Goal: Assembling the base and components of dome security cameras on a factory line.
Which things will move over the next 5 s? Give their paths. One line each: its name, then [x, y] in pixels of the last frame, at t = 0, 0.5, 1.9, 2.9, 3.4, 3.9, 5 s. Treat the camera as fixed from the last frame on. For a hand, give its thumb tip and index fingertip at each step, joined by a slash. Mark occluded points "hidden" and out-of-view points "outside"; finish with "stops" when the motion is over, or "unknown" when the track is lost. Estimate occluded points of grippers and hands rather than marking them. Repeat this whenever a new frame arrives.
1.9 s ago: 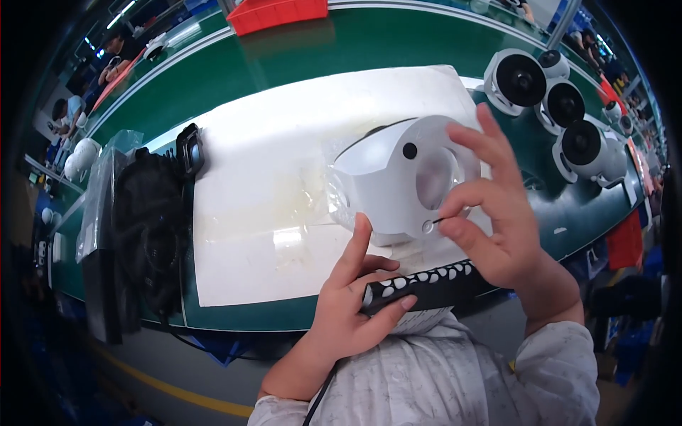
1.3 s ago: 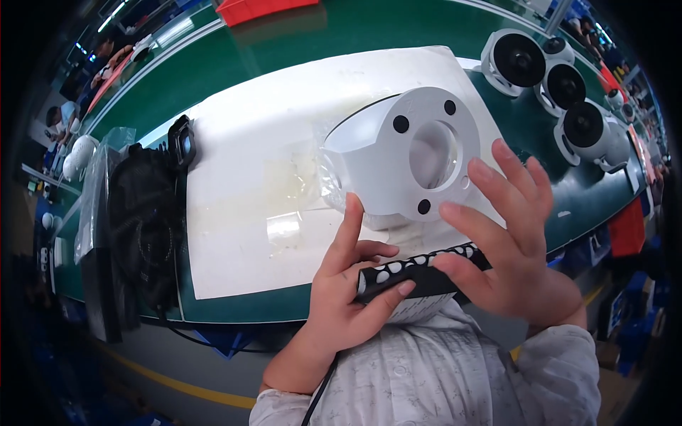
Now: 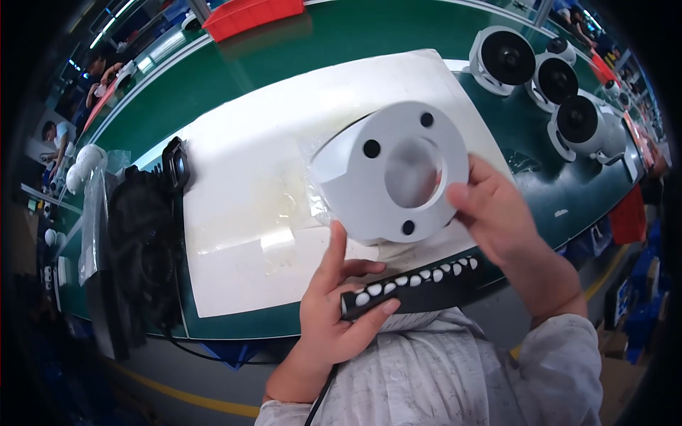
white round fan-like unit with ring base: [392, 173] [371, 2] [481, 22] stops
white round fan-like unit with ring base: [502, 60] [502, 60] [478, 49] [393, 177] [388, 182] stops
black sheet of adhesive rubber pads: [411, 290] [391, 303] [381, 293] [383, 293] [394, 288] [396, 298] [401, 292]
left hand: [391, 303]/[376, 293] [368, 323]/[359, 301] [361, 307]/[342, 263] [359, 307]/[348, 279] [376, 310]/[356, 278] [368, 313]/[351, 306] [377, 302]/[368, 294]
right hand: [456, 174]/[433, 161] [385, 51]/[386, 49] [465, 93]/[473, 77] [435, 146]/[415, 140] [434, 297]/[443, 238] [445, 285]/[440, 266] [457, 243]/[493, 212]

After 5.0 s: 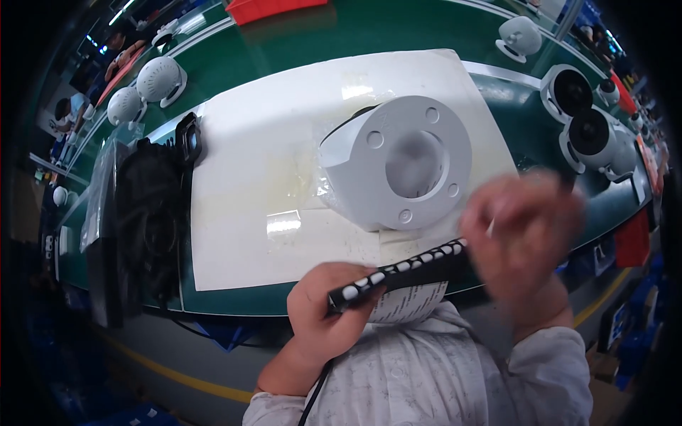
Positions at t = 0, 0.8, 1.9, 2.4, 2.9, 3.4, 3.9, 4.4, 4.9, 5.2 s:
white round fan-like unit with ring base: [396, 163] [392, 166] [389, 163] [392, 160] [398, 158] [397, 160] [396, 164] [413, 151] [452, 20] [470, 24]
white round fan-like unit with ring base: [161, 81] [161, 81] [161, 81] [161, 81] [161, 81] [161, 81] [161, 81] [161, 81] [161, 81] [217, 13]
black sheet of adhesive rubber pads: [399, 278] [423, 279] [413, 278] [415, 275] [410, 277] [421, 273] [419, 272] [406, 283] [354, 286] [355, 286]
left hand: [373, 286]/[365, 276] [390, 288]/[401, 268] [398, 283]/[399, 265] [401, 280]/[398, 260] [394, 280]/[392, 263] [396, 276]/[379, 267] [392, 275]/[378, 263] [382, 287]/[367, 273] [328, 294]/[324, 284] [326, 298]/[320, 285]
right hand: [457, 228]/[493, 196] [455, 160]/[473, 91] [430, 198]/[402, 166] [424, 215]/[427, 213] [420, 278]/[416, 265] [461, 196]/[466, 190] [467, 203]/[464, 192] [464, 140]/[443, 119] [425, 44]/[424, 46] [292, 67]/[300, 53]

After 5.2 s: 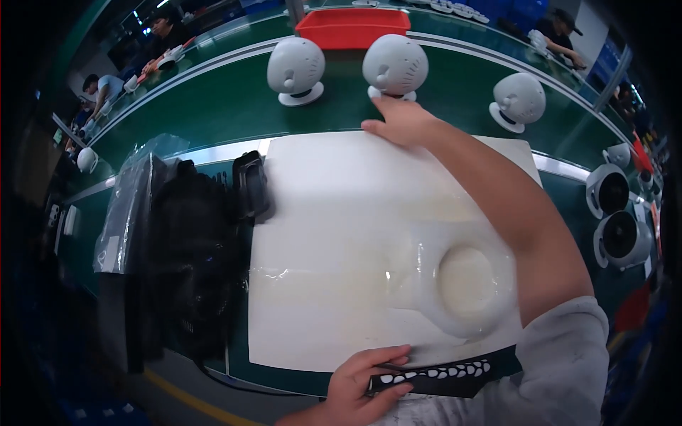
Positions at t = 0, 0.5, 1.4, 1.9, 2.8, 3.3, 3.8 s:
white round fan-like unit with ring base: [395, 68] [490, 191] [496, 283] [496, 283] [496, 283] [490, 286] [487, 291]
black sheet of adhesive rubber pads: [432, 379] [425, 379] [455, 373] [454, 374] [480, 365] [481, 366] [482, 372]
left hand: [402, 387]/[398, 376] [402, 386]/[394, 368] [429, 383]/[419, 373] [427, 381]/[416, 376] [458, 373]/[458, 364] [457, 373]/[457, 361] [463, 375]/[465, 365]
right hand: [374, 125]/[381, 108] [502, 152]/[498, 142] [493, 365]/[513, 334] [495, 361]/[515, 357] [566, 273]/[623, 210] [550, 301]/[594, 286] [534, 307]/[536, 286]

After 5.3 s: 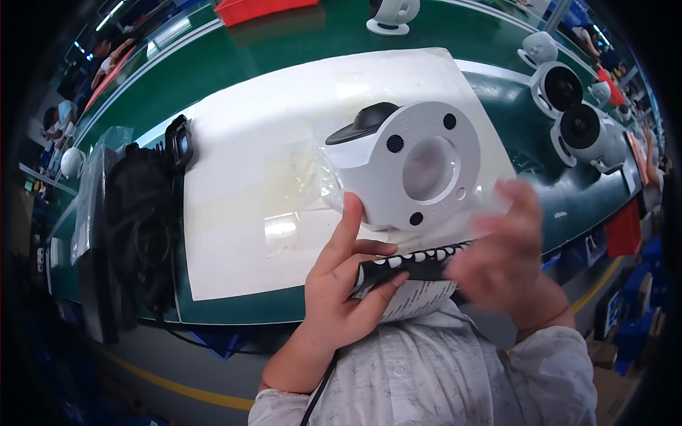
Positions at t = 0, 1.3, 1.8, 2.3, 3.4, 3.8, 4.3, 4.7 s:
white round fan-like unit with ring base: [403, 166] [374, 20] [369, 21] stops
white round fan-like unit with ring base: [393, 13] [393, 13] [393, 13] outside [400, 148] stops
black sheet of adhesive rubber pads: [416, 268] [347, 301] [317, 277] [331, 267] [382, 281] [397, 272] [403, 272] [426, 280]
left hand: [398, 275]/[383, 266] [325, 317]/[308, 296] [291, 288]/[275, 250] [304, 275]/[284, 247] [347, 309]/[320, 280] [376, 302]/[349, 297] [383, 289]/[363, 293] [408, 292]/[397, 282]
right hand: [457, 256]/[466, 253] [368, 50]/[364, 45] [425, 47]/[433, 39] [449, 33]/[452, 27] [456, 280]/[462, 240] [469, 249]/[461, 222] [456, 248]/[463, 242] [454, 259]/[465, 205]

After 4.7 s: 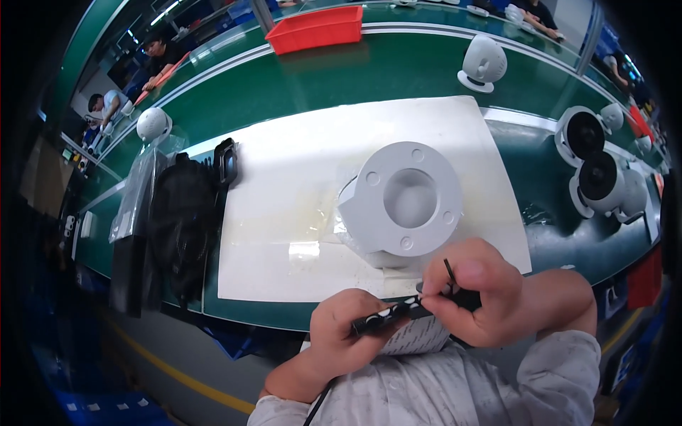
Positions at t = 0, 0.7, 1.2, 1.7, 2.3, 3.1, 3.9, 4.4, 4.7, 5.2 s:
white round fan-like unit with ring base: [401, 202] [400, 203] [404, 211] [397, 208] [409, 207] [409, 200] [414, 193] [412, 197] [409, 200] [462, 100]
black sheet of adhesive rubber pads: [405, 313] [415, 295] [423, 296] [424, 292] [421, 291] hidden [407, 288] [419, 283] [420, 279] [386, 305]
left hand: [397, 322]/[386, 312] [393, 310]/[380, 293] [402, 311]/[391, 295] [405, 305]/[401, 287] [399, 303]/[397, 285] unknown
right hand: [430, 300]/[424, 260] [440, 153]/[443, 68] [444, 174]/[454, 86] [403, 180]/[387, 104] [432, 212]/[417, 185] [424, 319]/[429, 243] [431, 292]/[432, 282] [474, 225]/[475, 220] [479, 253]/[477, 229] [490, 100]/[475, 94]

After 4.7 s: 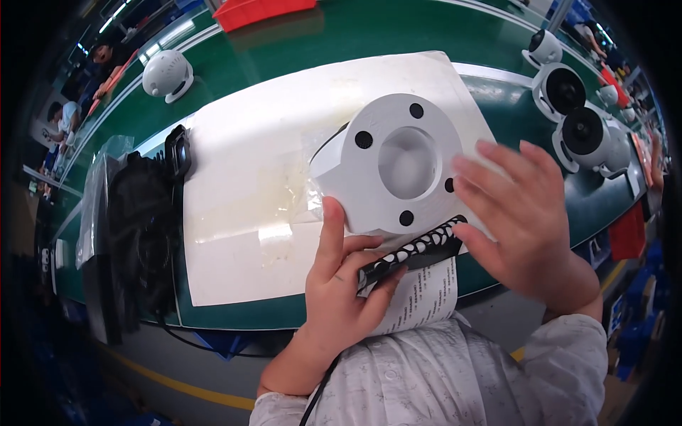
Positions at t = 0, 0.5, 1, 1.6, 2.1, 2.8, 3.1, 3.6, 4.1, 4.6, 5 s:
white round fan-like unit with ring base: [387, 165] [433, 59] [461, 25] [497, 33] stops
white round fan-like unit with ring base: [167, 75] [167, 75] [167, 75] [192, 52] [280, 77] [385, 169] stops
black sheet of adhesive rubber pads: [413, 253] [380, 289] [295, 294] [245, 282] [244, 305] [373, 281] [373, 282] [371, 279] [368, 287] [393, 264] [398, 270]
left hand: [392, 269]/[381, 254] [359, 307]/[341, 293] [271, 311]/[263, 295] [231, 296]/[229, 284] [226, 321]/[218, 304] [355, 301]/[323, 269] [345, 299]/[326, 287] [348, 296]/[328, 299] [352, 298]/[335, 297] [370, 279]/[360, 263] [369, 285]/[360, 274]
right hand: [479, 218]/[475, 191] [471, 52]/[452, 46] [397, 53]/[397, 49] [210, 85]/[212, 75] [387, 26]/[383, 39] [427, 280]/[441, 231] [430, 274]/[459, 217] [427, 270]/[458, 254] [412, 305]/[423, 310] [455, 127]/[480, 25] [447, 132]/[470, 13]

